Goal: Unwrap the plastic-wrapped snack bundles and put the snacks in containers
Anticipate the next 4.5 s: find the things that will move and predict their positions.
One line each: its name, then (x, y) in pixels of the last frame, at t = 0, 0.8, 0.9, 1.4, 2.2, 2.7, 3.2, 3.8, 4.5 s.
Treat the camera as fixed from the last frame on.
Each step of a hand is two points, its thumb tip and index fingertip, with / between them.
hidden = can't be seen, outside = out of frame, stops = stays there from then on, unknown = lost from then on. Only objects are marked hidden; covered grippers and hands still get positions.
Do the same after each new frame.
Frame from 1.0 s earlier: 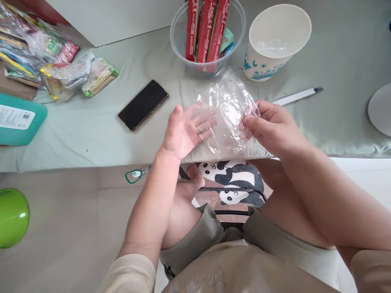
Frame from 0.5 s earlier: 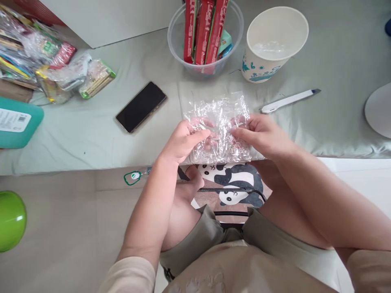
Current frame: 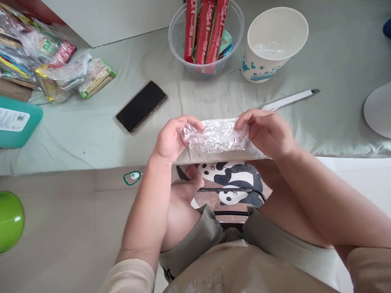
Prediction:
clear plastic wrapper: (216, 136) (222, 127) (222, 124) (222, 147) (231, 127) (222, 139) (241, 122) hidden hidden
left hand: (195, 117)/(200, 130) (211, 132)/(207, 124) (211, 130)/(204, 124) (219, 146)/(218, 140) (227, 129)/(222, 141) (221, 131)/(219, 119) (227, 125)/(228, 120) (215, 117)/(217, 125) (119, 110)/(133, 121)
right hand: (242, 117)/(239, 129) (230, 122)/(240, 127) (230, 121)/(242, 129) (231, 136)/(231, 134) (231, 128)/(232, 127) (237, 132)/(227, 132) (242, 124)/(251, 127) (253, 52)/(253, 61) (177, 33)/(179, 33)

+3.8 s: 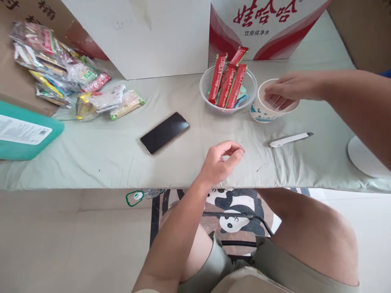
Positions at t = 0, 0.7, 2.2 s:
wrapped white and yellow snack bundle: (101, 102) (101, 102) (133, 84)
left hand: (242, 151)/(242, 157) (169, 141)/(176, 150) (136, 133)/(141, 143)
right hand: (263, 101)/(263, 107) (212, 87)/(214, 87) (126, 64)/(119, 63)

